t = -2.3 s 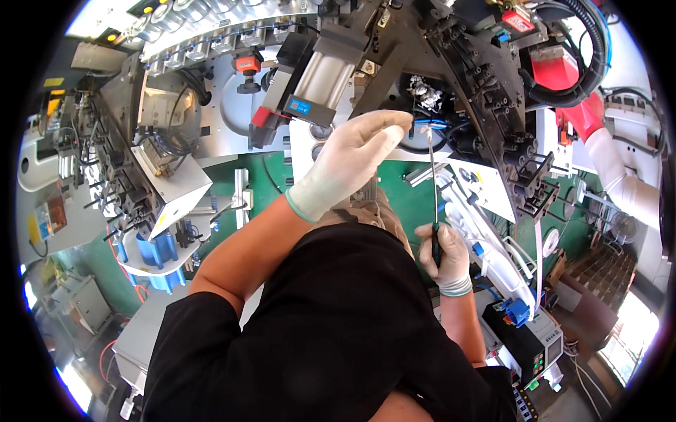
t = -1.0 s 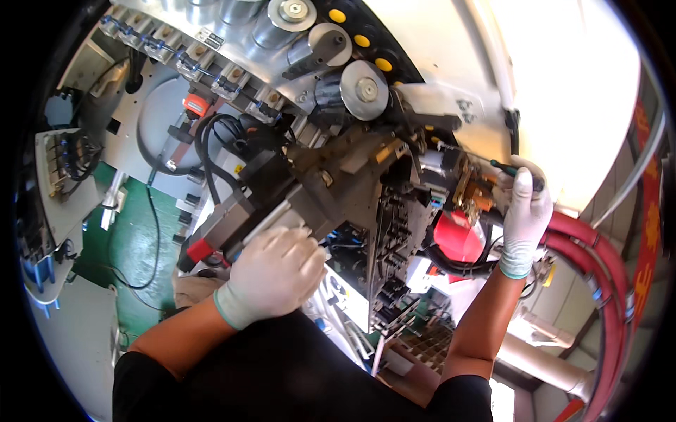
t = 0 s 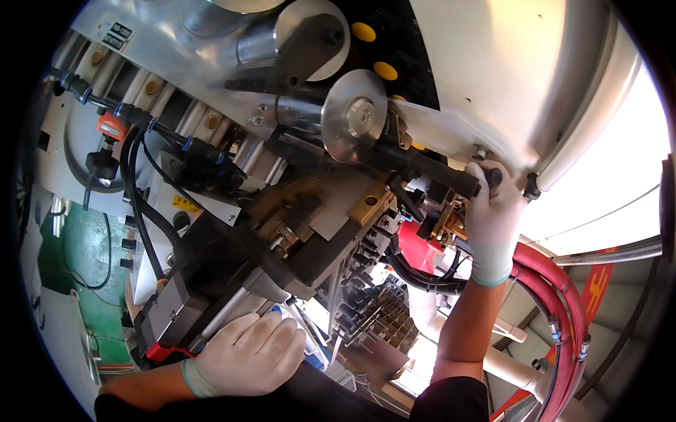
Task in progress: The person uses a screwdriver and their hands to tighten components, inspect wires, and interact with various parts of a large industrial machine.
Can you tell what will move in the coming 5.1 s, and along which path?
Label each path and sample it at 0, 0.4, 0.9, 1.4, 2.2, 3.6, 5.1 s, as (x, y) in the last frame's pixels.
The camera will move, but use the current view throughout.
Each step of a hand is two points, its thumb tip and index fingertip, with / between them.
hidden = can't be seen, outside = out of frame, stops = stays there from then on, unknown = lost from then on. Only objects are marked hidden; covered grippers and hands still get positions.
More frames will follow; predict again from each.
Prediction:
long screwdriver with green and black handle: (490, 176) (480, 195) (483, 197) (492, 195) (488, 216) (470, 198) (475, 193)
right hand: (474, 167)/(475, 167) (466, 188)/(466, 180) (482, 191)/(482, 188) (477, 182)/(477, 181) (470, 198)/(474, 192) (457, 187)/(460, 180) (460, 182)/(463, 177)

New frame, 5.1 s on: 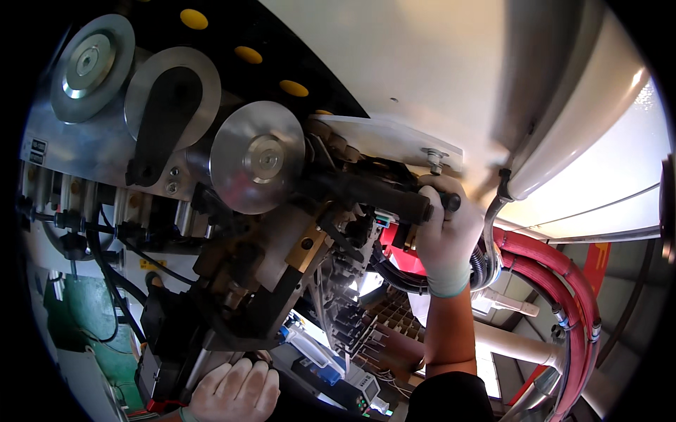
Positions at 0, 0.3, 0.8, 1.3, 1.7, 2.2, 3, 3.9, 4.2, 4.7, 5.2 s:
long screwdriver with green and black handle: (441, 197) (439, 209) (425, 190) (407, 194) (422, 201) (411, 194) (428, 195) (419, 215) (449, 218) (424, 209) (424, 211)
right hand: (421, 188)/(426, 181) (417, 198)/(422, 188) (426, 186)/(423, 184) (404, 192)/(411, 184) (420, 201)/(421, 192) (411, 193)/(414, 184) (437, 189)/(430, 186) (392, 189)/(390, 192) (452, 197)/(409, 192) (445, 191)/(396, 201) (414, 189)/(402, 208)

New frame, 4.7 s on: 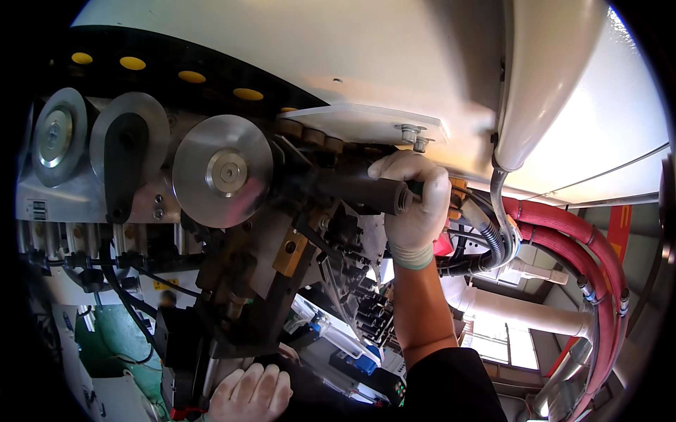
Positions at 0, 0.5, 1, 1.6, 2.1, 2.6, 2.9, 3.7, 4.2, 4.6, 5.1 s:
long screwdriver with green and black handle: (415, 190) (414, 193) (413, 196) (414, 198) (414, 199) (423, 202) (451, 231) (455, 201) (443, 176) (444, 178) (429, 167)
right hand: (434, 167)/(385, 186) (398, 171)/(389, 193) (423, 163)/(389, 191) (474, 208)/(420, 226) (444, 184)/(395, 192) (457, 181)/(399, 201) (499, 239)/(435, 239) (496, 226)/(491, 192) (441, 168)/(444, 160) (468, 181)/(459, 157) (442, 157)/(438, 150)

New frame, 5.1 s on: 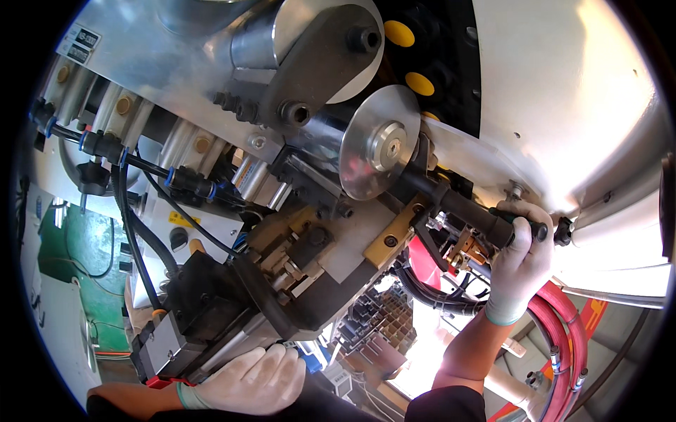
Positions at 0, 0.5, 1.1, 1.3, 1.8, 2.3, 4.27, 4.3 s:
long screwdriver with green and black handle: (505, 217) (499, 213) (513, 236) (502, 221) (497, 225) (491, 236) (499, 220) (498, 219)
right hand: (520, 215)/(515, 207) (497, 208)/(499, 204) (521, 232)/(514, 221) (510, 220)/(502, 215) (499, 216)/(498, 214) (492, 227)/(489, 218) (503, 214)/(499, 212) (503, 213)/(500, 212)

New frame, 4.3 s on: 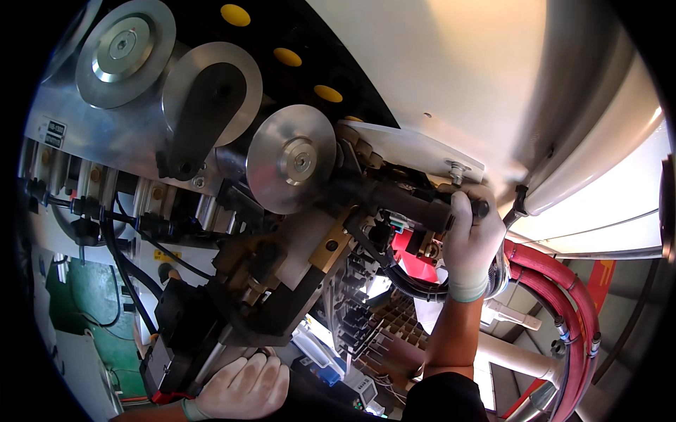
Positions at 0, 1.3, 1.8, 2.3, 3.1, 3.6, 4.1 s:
long screwdriver with green and black handle: (456, 202) (464, 207) (461, 200) (464, 201) (465, 200) (460, 197) (477, 224)
right hand: (460, 195)/(458, 194) (474, 207)/(471, 194) (452, 192)/(451, 189) (465, 196)/(461, 190) (477, 196)/(472, 187) (462, 192)/(462, 188) (458, 208)/(458, 201)

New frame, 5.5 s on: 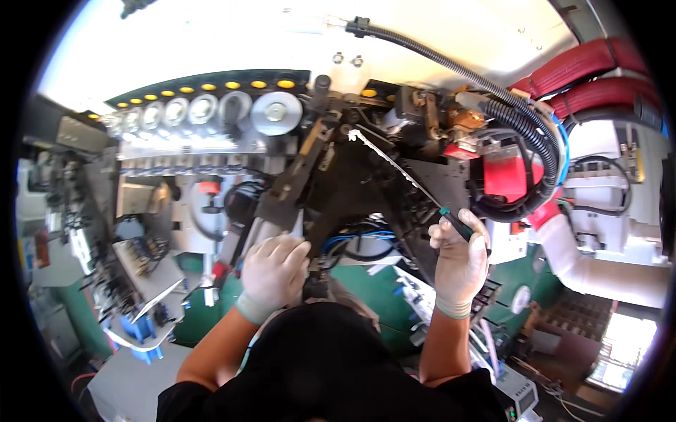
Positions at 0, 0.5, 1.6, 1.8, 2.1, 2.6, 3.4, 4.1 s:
long screwdriver with green and black handle: (423, 191) (412, 218) (365, 215) (372, 219) (367, 215) (373, 225) (384, 228) (378, 242)
left hand: (302, 260)/(304, 247) (299, 254)/(302, 242) (303, 249)/(304, 240) (306, 254)/(306, 243) (304, 253)/(305, 244) (302, 251)/(302, 242) (367, 287)/(366, 266) (364, 257)/(363, 252)
right hand: (482, 239)/(461, 212) (462, 256)/(436, 237) (351, 235)/(360, 213) (360, 227)/(373, 216) (362, 226)/(367, 225) (375, 229)/(370, 231) (378, 236)/(381, 234) (381, 250)/(374, 252)

